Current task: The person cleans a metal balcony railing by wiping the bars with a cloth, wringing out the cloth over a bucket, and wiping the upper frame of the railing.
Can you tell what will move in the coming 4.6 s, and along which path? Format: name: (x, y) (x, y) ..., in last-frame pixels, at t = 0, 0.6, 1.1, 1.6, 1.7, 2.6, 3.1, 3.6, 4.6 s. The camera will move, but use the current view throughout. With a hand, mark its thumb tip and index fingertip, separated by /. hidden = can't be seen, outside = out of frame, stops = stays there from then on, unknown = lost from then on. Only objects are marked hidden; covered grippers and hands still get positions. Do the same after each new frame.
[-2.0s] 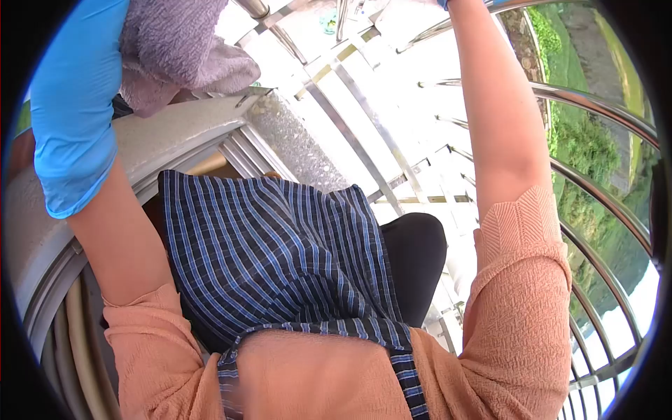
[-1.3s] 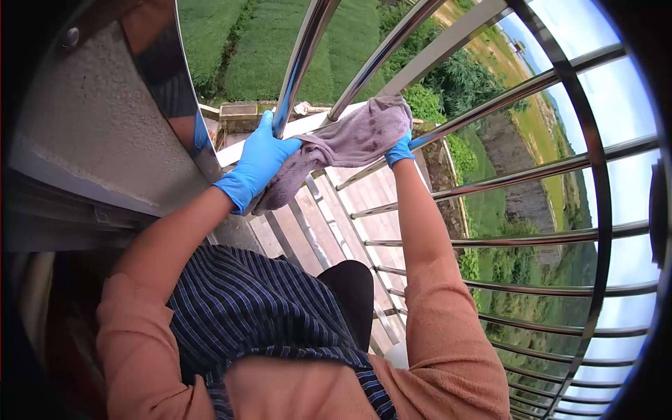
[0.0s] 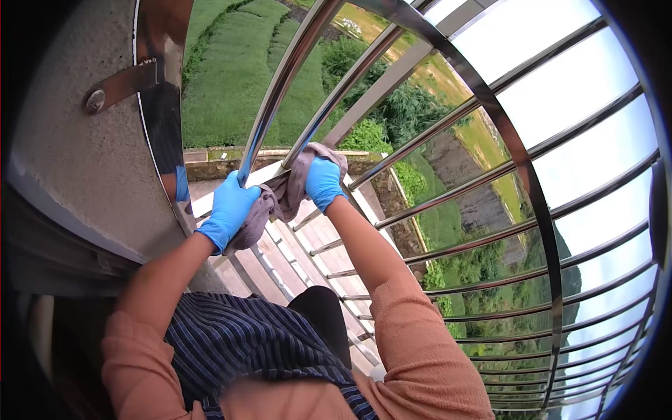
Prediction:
mauve cleaning cloth: (281, 195) (294, 192) (346, 153) (358, 120) (362, 114) (319, 187) (264, 219) (265, 218) (275, 217)
left hand: (255, 188)/(243, 178) (257, 188)/(247, 181) (258, 179)/(249, 179) (269, 159)/(268, 167) (268, 160)/(268, 166) (267, 168)/(257, 168) (270, 155)/(265, 158) (272, 149)/(271, 156) (272, 150)/(270, 157)
right hand: (305, 160)/(306, 152) (336, 155)/(338, 157) (420, 108)/(438, 95) (457, 50)/(459, 56) (460, 51)/(461, 55) (466, 74)/(475, 45) (443, 77)/(437, 60) (270, 242)/(279, 219) (333, 229)/(326, 224)

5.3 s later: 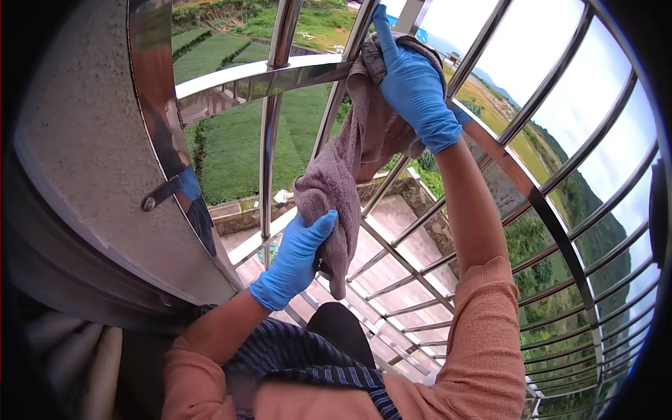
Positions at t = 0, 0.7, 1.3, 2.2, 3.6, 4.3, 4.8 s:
mauve cleaning cloth: (349, 157) (357, 142) (360, 149) (358, 151) (339, 150) (299, 163) (297, 178)
left hand: (330, 212)/(332, 197) (349, 190)/(350, 182) (350, 191)/(349, 183) (345, 192)/(345, 186) (311, 191)/(321, 189) (298, 229)/(305, 226) (301, 235)/(305, 226)
right hand: (388, 67)/(381, 22) (379, 50)/(379, 41) (385, 57)/(380, 31) (388, 60)/(387, 39) (390, 68)/(394, 57) (340, 92)/(333, 83) (336, 111)/(331, 105)

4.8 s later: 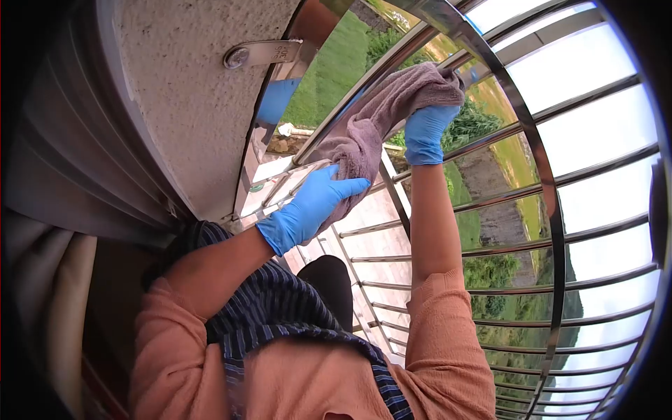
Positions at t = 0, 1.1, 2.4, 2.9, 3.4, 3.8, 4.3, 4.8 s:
mauve cleaning cloth: (376, 118) (386, 104) (434, 100) (431, 99) (428, 114) (433, 108) (417, 94) (415, 98)
left hand: (367, 179)/(366, 170) (363, 164)/(353, 153) (369, 177)/(365, 163) (371, 192)/(369, 176) (375, 202)/(371, 186) (375, 193)/(369, 178) (376, 203)/(372, 187) (380, 206)/(371, 193)
right hand: (438, 76)/(433, 67) (471, 58)/(458, 40) (497, 33)/(503, 28) (495, 47)/(494, 27) (492, 51)/(502, 40) (494, 56)/(509, 43) (470, 35)/(491, 10) (464, 29)/(474, 3)

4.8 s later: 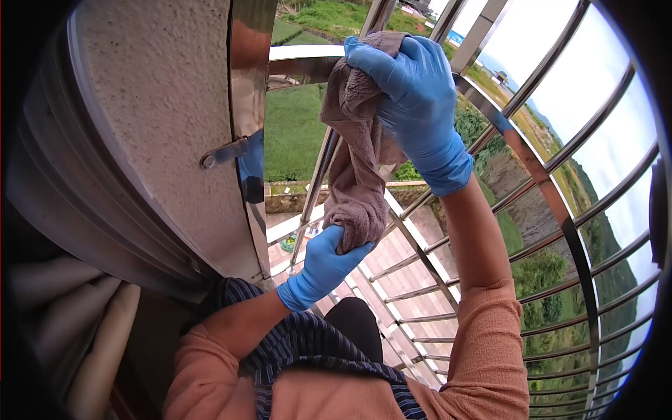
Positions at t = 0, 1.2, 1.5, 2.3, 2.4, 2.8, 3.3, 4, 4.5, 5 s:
mauve cleaning cloth: (357, 147) (365, 137) (365, 150) (384, 163) (367, 164) (321, 182) (306, 197) (319, 175) (323, 248) (322, 253)
left hand: (367, 245)/(358, 235) (366, 246)/(357, 237) (369, 250)/(365, 238) (367, 249)/(359, 237) (365, 248)/(356, 241) (359, 236)/(348, 229) (369, 262)/(356, 254) (361, 238)/(347, 232) (366, 289)/(364, 293) (369, 306)/(369, 314)
right hand: (369, 72)/(356, 49) (368, 52)/(381, 33) (349, 30)/(370, 27) (450, 93)/(449, 75) (413, 98)/(416, 77) (349, 81)/(328, 76) (311, 137)/(312, 128) (364, 90)/(344, 74) (293, 209)/(294, 193) (324, 241)/(317, 225)

